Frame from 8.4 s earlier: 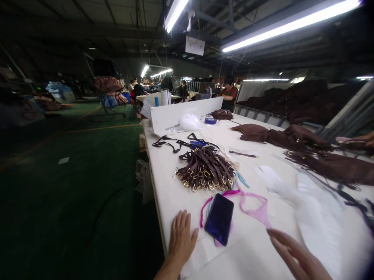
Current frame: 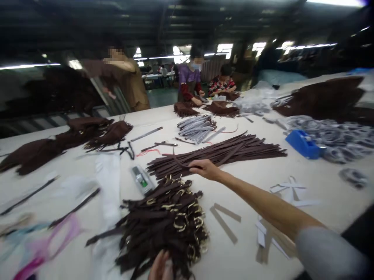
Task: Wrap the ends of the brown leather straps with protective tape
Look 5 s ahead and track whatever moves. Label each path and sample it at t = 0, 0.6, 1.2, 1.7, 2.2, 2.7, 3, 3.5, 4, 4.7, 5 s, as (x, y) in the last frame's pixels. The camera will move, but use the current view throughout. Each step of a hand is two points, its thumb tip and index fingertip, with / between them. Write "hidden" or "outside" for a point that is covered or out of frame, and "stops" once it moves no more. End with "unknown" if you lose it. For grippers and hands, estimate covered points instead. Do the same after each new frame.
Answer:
long brown leather strap: (215, 161) (231, 191) (236, 180) (219, 192) (208, 223) (206, 222) (207, 217) (201, 224) (175, 224) (226, 256) (220, 248)
short brown strap with gold buckle: hidden hidden (172, 209) (143, 218) (155, 249) outside (142, 278) (160, 275) (176, 252) outside outside
left hand: (182, 242)/(175, 225) (187, 253)/(196, 245) (175, 219)/(176, 209) (154, 221)/(150, 203) (167, 268)/(156, 235) (141, 276)/(141, 254) (147, 276)/(148, 249) (165, 275)/(170, 253) (181, 251)/(178, 249) outside/(199, 260) outside
right hand: (190, 171)/(188, 171) (211, 257)/(210, 266) (203, 212)/(200, 214) (186, 205)/(183, 208) (160, 232)/(165, 225) (171, 259)/(179, 277) (171, 266)/outside (161, 253)/(157, 242) (174, 245)/(170, 232) (219, 275)/(199, 241) (230, 218)/(221, 209)

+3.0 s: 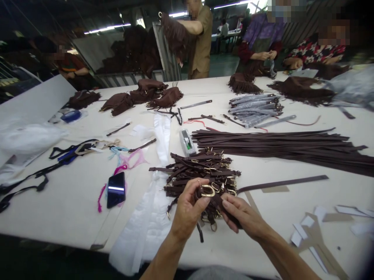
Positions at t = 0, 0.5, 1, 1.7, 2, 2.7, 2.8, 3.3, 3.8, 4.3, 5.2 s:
long brown leather strap: (266, 185) (262, 187) (231, 177) (270, 221) (258, 215) (296, 267) (295, 260) (285, 233) (286, 225) (283, 228) (287, 229)
short brown strap with gold buckle: (203, 196) (211, 203) (217, 198) (236, 261) (223, 279) (233, 261) (232, 260) (231, 248) (231, 241) (229, 242) (238, 233)
left hand: (208, 197)/(208, 183) (216, 204)/(219, 194) (222, 199)/(218, 197) (237, 220)/(240, 211) (209, 236)/(209, 218) (244, 261)/(239, 242) (240, 258)/(234, 241) (238, 241)/(236, 240) (242, 241)/(236, 229) (238, 244)/(233, 227) (243, 235)/(245, 224)
right hand: (222, 202)/(225, 214) (219, 189)/(210, 183) (226, 191)/(222, 182) (254, 229)/(240, 201) (273, 201)/(264, 190) (243, 245)/(233, 236) (252, 239)/(241, 231) (255, 225)/(245, 230) (254, 219)/(248, 226) (252, 222)/(247, 229) (253, 245)/(243, 239)

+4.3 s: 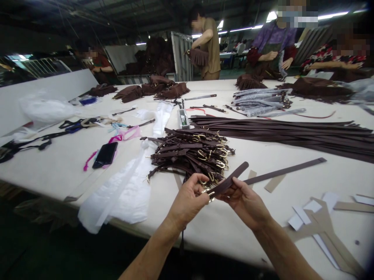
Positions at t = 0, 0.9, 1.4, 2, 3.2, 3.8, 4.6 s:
long brown leather strap: (266, 177) (271, 177) (271, 177) (267, 180) (272, 186) (294, 191) (296, 202)
short brown strap with gold buckle: (200, 194) (213, 189) (216, 190) (220, 189) (208, 174) (180, 176) (200, 170)
left hand: (210, 196)/(208, 182) (219, 190)/(223, 180) (216, 191)/(224, 182) (226, 167)/(229, 159) (230, 199)/(215, 176) (223, 197)/(222, 186) (223, 204)/(227, 204)
right hand: (231, 177)/(223, 183) (226, 195)/(217, 191) (233, 186)/(221, 185) (226, 190)/(227, 192) (235, 195)/(232, 196) (228, 187)/(222, 183) (231, 202)/(235, 211)

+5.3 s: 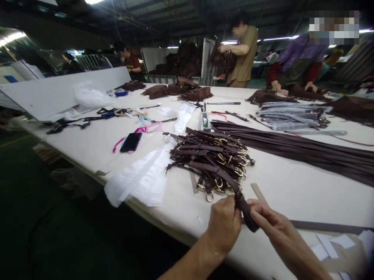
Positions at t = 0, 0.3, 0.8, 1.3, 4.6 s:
long brown leather strap: (304, 226) (311, 226) (326, 228) (341, 228) (262, 193)
short brown strap with gold buckle: (219, 173) (220, 179) (218, 176) (223, 168) (180, 169)
left hand: (237, 209)/(243, 209) (239, 209)/(245, 207) (239, 213)/(244, 216) (246, 195)/(244, 188) (166, 157)/(176, 157)
right hand: (250, 211)/(250, 222) (247, 204)/(246, 212) (245, 196)/(240, 189) (252, 155)/(240, 148) (254, 176)/(249, 165)

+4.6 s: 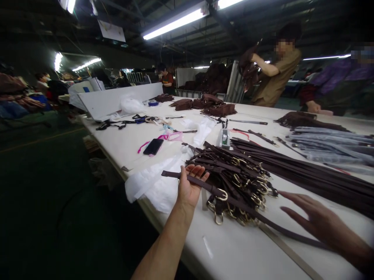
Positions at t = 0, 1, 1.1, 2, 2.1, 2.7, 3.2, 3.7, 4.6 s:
long brown leather strap: (280, 229) (284, 233) (281, 233) (270, 241) (269, 241) (279, 241) (281, 247) (236, 232) (218, 240)
short brown strap with gold buckle: (193, 180) (195, 173) (195, 176) (201, 182) (201, 182) (196, 187) (194, 201) (224, 191) (204, 189)
left hand: (183, 166)/(192, 168) (163, 167)/(184, 161) (168, 167)/(184, 162) (199, 185)/(206, 178) (199, 187)/(205, 178) (202, 195)/(201, 189) (215, 204)/(213, 201) (165, 189)/(160, 179) (168, 185)/(162, 192)
right hand: (273, 207)/(268, 194) (232, 195)/(229, 184) (230, 200)/(228, 186) (218, 206)/(214, 189) (218, 207)/(215, 188) (220, 214)/(207, 199) (221, 212)/(212, 197) (220, 190)/(217, 189) (199, 181)/(200, 189)

